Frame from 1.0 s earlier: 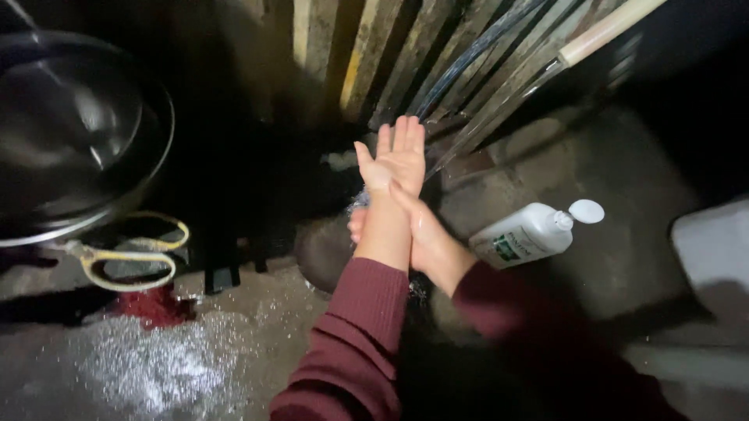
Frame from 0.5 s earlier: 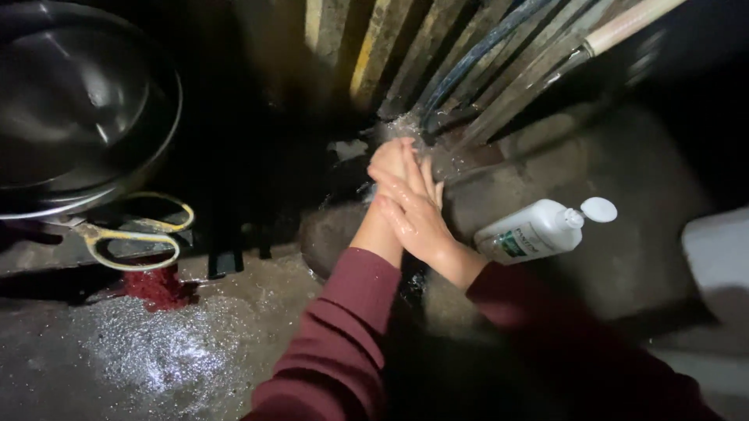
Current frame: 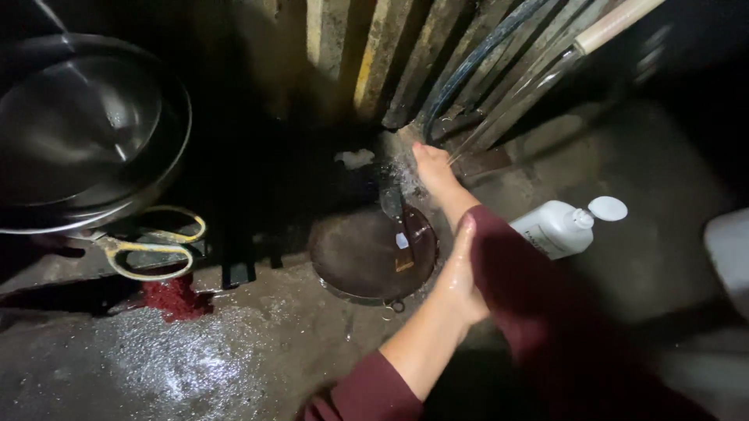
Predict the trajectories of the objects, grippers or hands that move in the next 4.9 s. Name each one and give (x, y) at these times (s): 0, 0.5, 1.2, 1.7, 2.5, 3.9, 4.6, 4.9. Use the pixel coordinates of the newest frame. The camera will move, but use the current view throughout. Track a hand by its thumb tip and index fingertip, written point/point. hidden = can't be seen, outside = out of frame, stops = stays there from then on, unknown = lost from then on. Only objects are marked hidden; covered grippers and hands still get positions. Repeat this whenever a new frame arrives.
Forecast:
left hand: (480, 206)/(499, 229) (475, 194)/(469, 173) (392, 148)/(401, 144) (447, 186)/(449, 171) (389, 150)/(403, 137) (448, 157)/(453, 163) (412, 252)/(394, 239) (387, 215)/(384, 212)
right hand: (412, 145)/(411, 151) (414, 173)/(414, 175) (403, 190)/(393, 160) (407, 228)/(380, 213) (390, 178)/(378, 174) (429, 149)/(427, 162) (420, 193)/(417, 210) (394, 308)/(392, 305)

